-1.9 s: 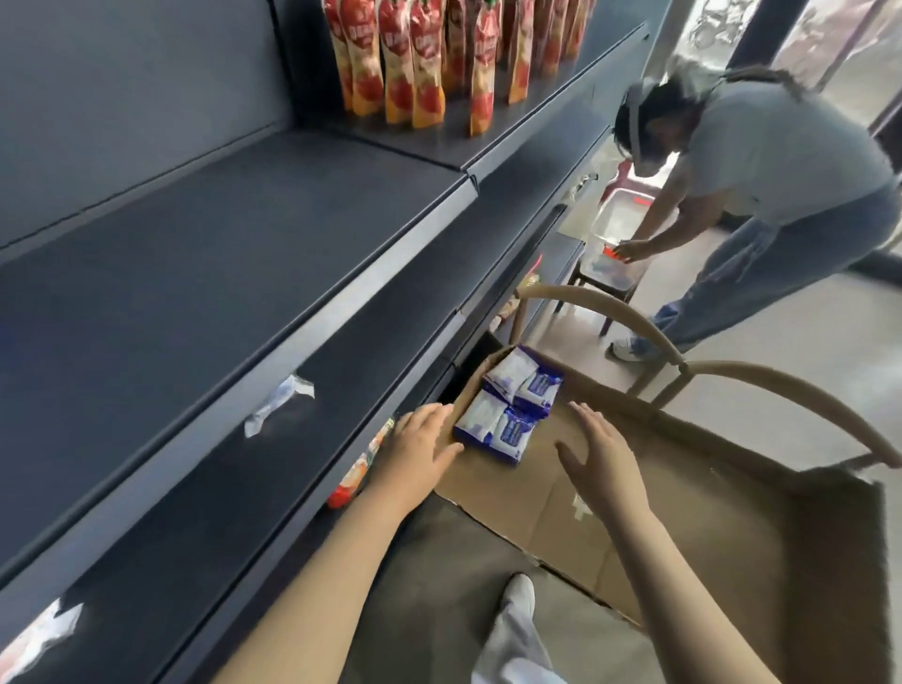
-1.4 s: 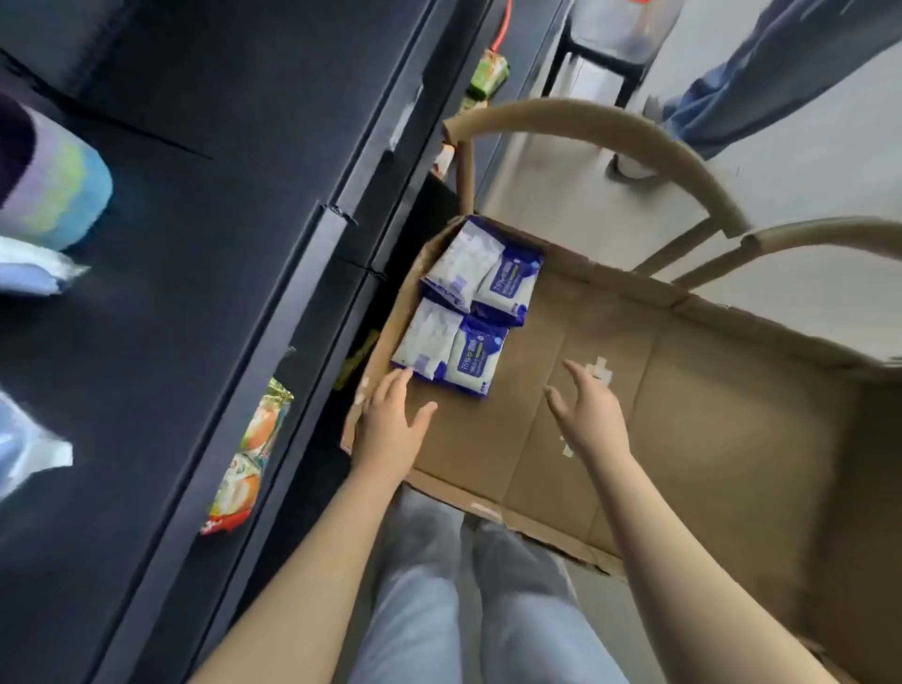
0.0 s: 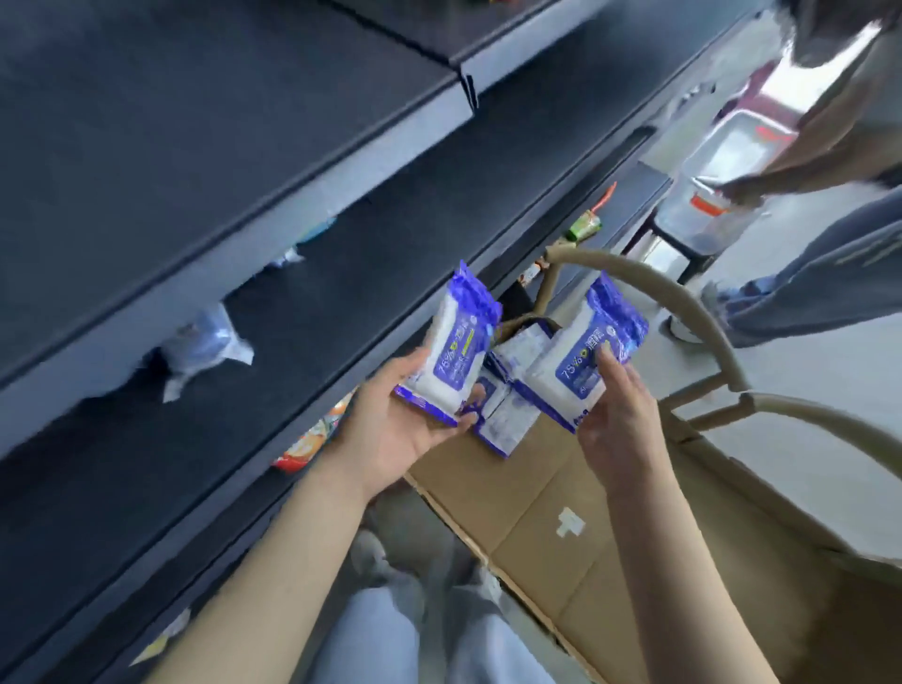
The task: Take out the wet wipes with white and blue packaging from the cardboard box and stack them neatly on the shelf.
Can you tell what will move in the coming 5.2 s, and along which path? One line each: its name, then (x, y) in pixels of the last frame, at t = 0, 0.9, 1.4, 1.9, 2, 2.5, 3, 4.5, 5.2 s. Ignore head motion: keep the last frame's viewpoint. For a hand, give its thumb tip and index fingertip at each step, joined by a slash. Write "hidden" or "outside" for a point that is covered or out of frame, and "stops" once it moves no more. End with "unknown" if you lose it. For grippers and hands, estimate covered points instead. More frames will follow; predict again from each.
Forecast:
white and blue wet wipes pack: (451, 346) outside outside outside outside outside outside hidden hidden
white and blue wet wipes pack: (581, 353) outside outside outside outside outside outside outside outside
left hand: (434, 358)/(466, 353) outside outside outside outside outside outside outside (465, 449)/(456, 406)
right hand: (591, 349)/(575, 340) outside outside outside outside outside outside (243, 614)/(277, 523) (557, 491)/(585, 470)

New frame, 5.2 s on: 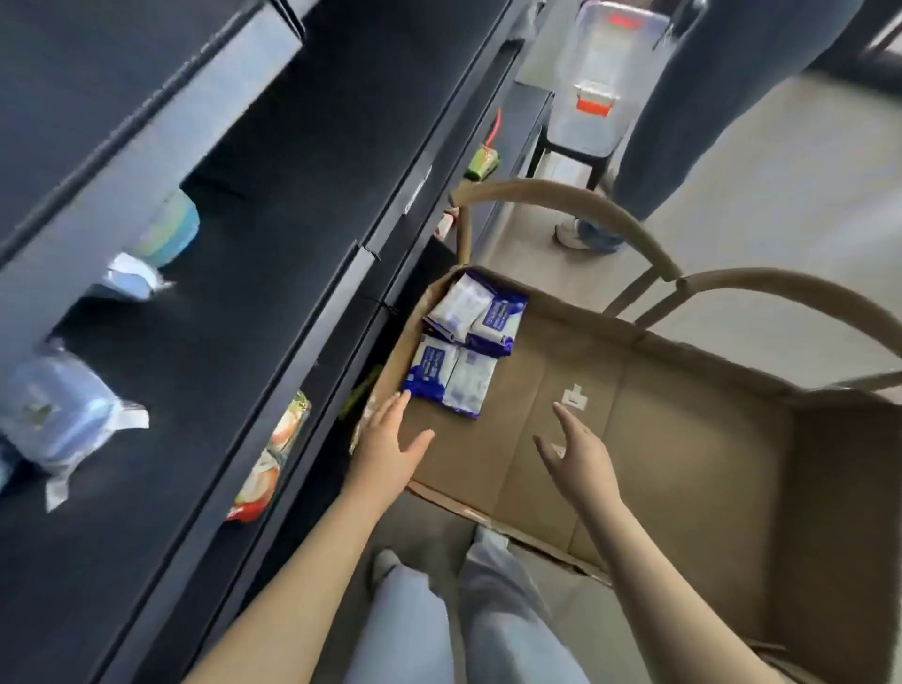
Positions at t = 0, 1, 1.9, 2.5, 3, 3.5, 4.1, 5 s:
white and blue wet wipes pack: (430, 368) (431, 368) (52, 440) hidden hidden hidden hidden outside
white and blue wet wipes pack: (469, 381) (473, 381) (428, 282) hidden hidden outside outside outside
left hand: (429, 430)/(406, 388) (426, 380)/(415, 375) outside unknown
right hand: (535, 437)/(556, 405) (480, 383)/(487, 380) (416, 236)/(343, 272) unknown

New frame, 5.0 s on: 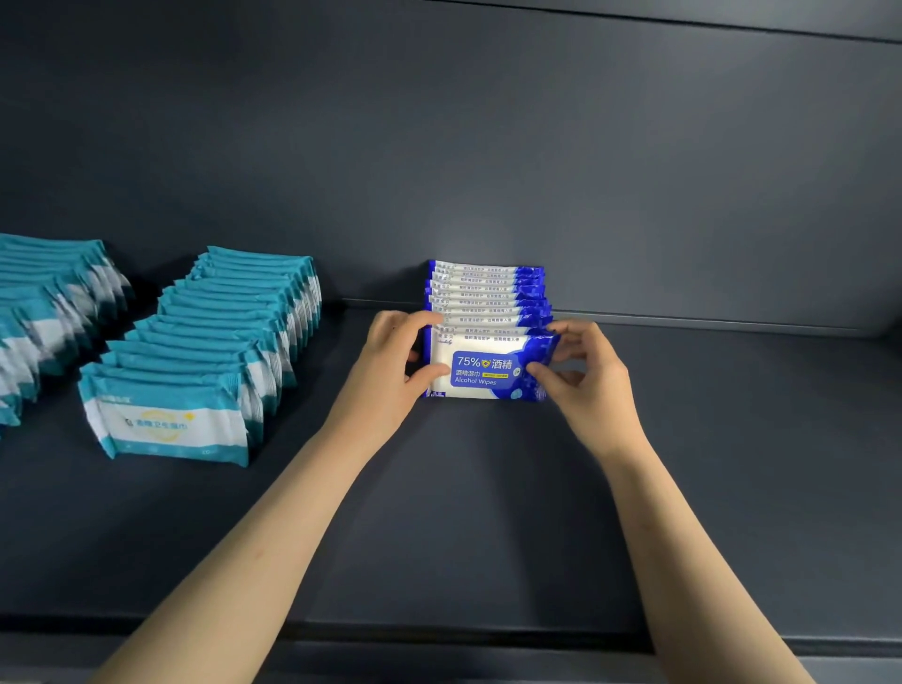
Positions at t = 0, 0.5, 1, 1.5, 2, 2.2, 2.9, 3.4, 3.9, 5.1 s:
white and blue wet wipes pack: outside outside outside outside outside outside outside outside outside (341, 635)
left hand: (440, 364)/(435, 318) (437, 369)/(430, 318) (428, 357)/(415, 274) (512, 681)/(526, 580) outside outside outside outside outside (284, 585)/(318, 590)
right hand: (532, 365)/(549, 332) (520, 383)/(546, 352) (565, 406)/(591, 368) outside outside outside outside outside outside outside

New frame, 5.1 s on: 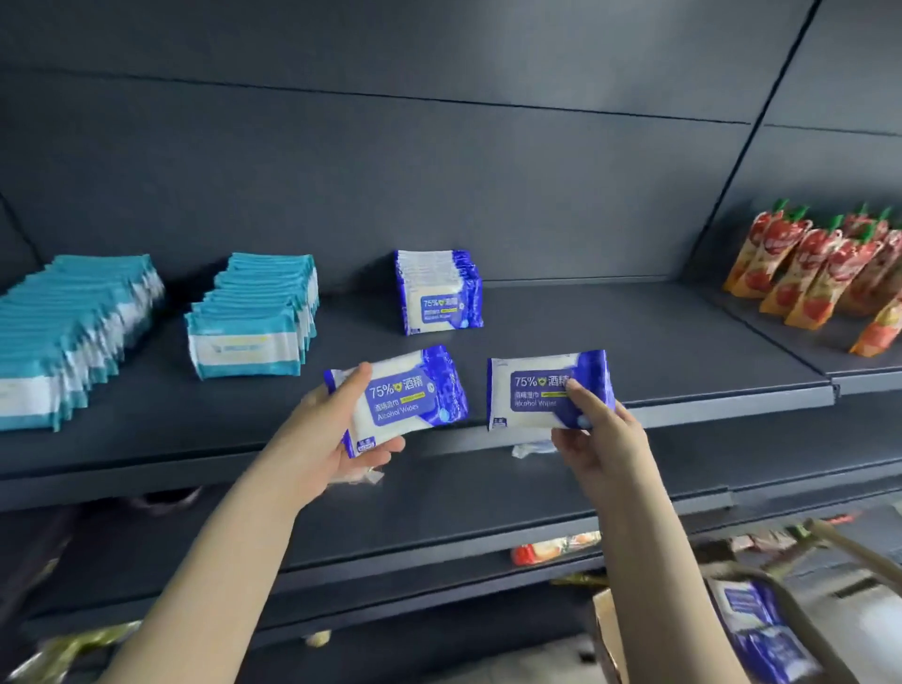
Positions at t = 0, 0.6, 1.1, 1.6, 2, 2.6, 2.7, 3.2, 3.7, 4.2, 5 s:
white and blue wet wipes pack: (399, 399) (436, 327) (432, 309) (446, 292) (446, 292) hidden hidden hidden hidden hidden hidden
white and blue wet wipes pack: (550, 391) (542, 316) (483, 312) (453, 308) stops
left hand: (371, 365)/(381, 388) (419, 314)/(417, 311) (421, 293)/(421, 286) (425, 324)/(418, 286) (422, 324)/(415, 293) (421, 325)/(411, 293) (420, 325)/(410, 292) (421, 319)/(410, 279) (564, 329)/(556, 290) (782, 475)/(776, 440) (739, 611)/(731, 579)
right hand: (563, 384)/(565, 387) (550, 321)/(553, 314) (491, 318)/(495, 308) (462, 318)/(478, 297) (472, 329)/(479, 302) (471, 332)/(487, 304) (471, 333)/(488, 304) (488, 326)/(504, 296) (665, 343)/(687, 306) (872, 530)/(896, 497) (776, 659)/(792, 672)

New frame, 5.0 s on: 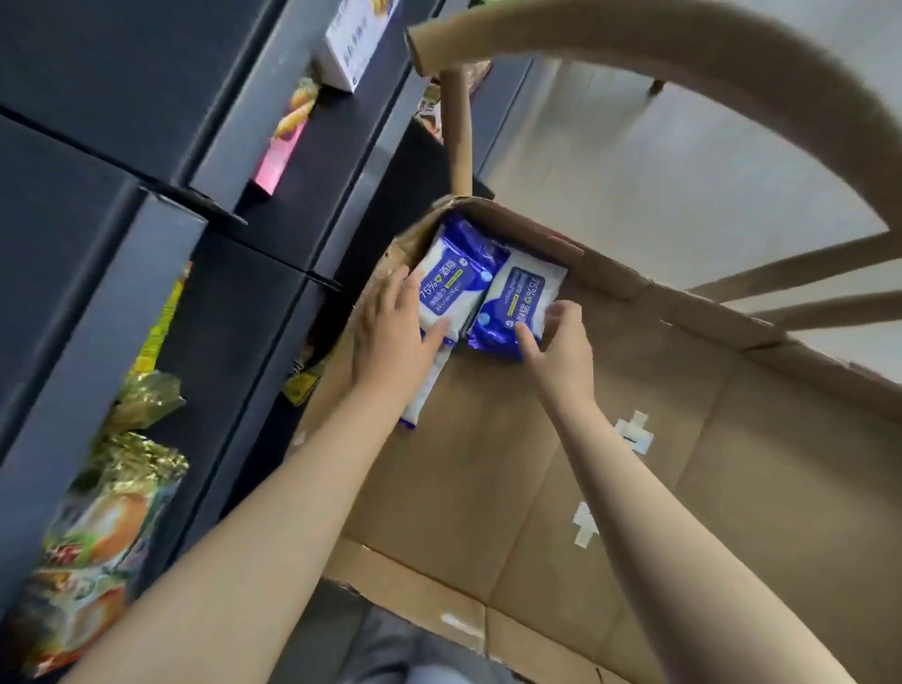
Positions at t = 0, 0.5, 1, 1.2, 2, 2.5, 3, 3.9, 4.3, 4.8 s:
white and blue wet wipes pack: (454, 276) (434, 285) (141, 573) hidden hidden hidden hidden hidden hidden hidden
left hand: (444, 316)/(412, 268) (426, 311)/(403, 294) outside unknown

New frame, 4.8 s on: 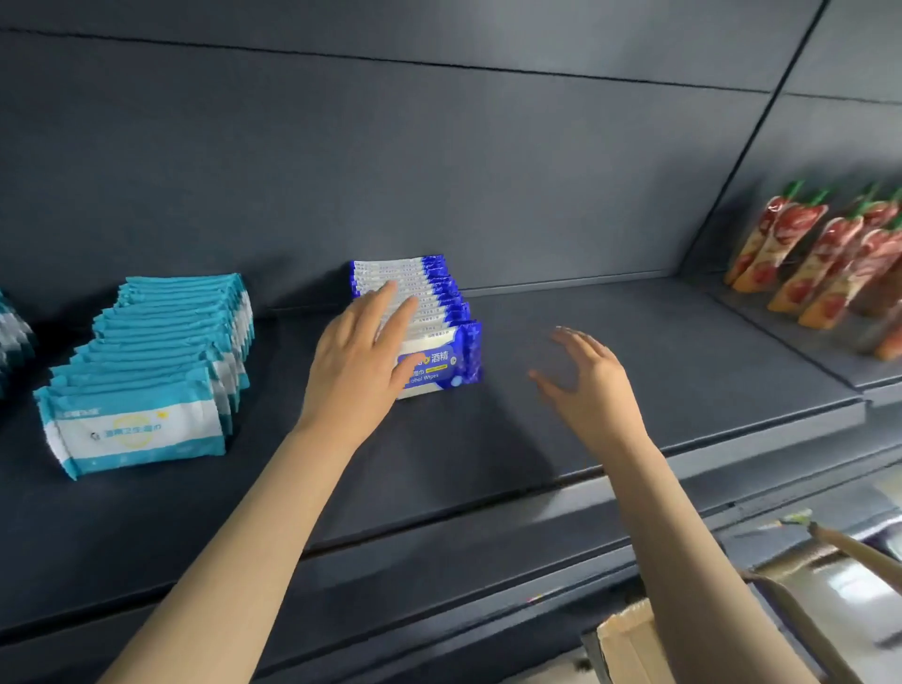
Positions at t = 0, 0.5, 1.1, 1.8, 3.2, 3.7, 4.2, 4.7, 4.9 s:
white and blue wet wipes pack: (694, 637) (694, 637) (694, 637) (694, 637) (805, 625) (683, 506) (428, 470) (428, 402) (429, 373)
white and blue wet wipes pack: (771, 662) (771, 662) (771, 662) (771, 662) outside (814, 521) (587, 464) (567, 377) (564, 384)
left hand: (411, 355)/(402, 303) (775, 526)/(778, 456) outside/(829, 640) (751, 636)/(736, 600) (847, 626)/(835, 634) (704, 509)/(702, 505) (404, 439)/(419, 451) (411, 368)/(397, 368) (417, 354)/(405, 354)
right hand: (532, 375)/(548, 338) outside outside outside outside (891, 509)/(793, 497) (604, 436)/(586, 443) (587, 377)/(586, 366) (585, 392)/(588, 367)

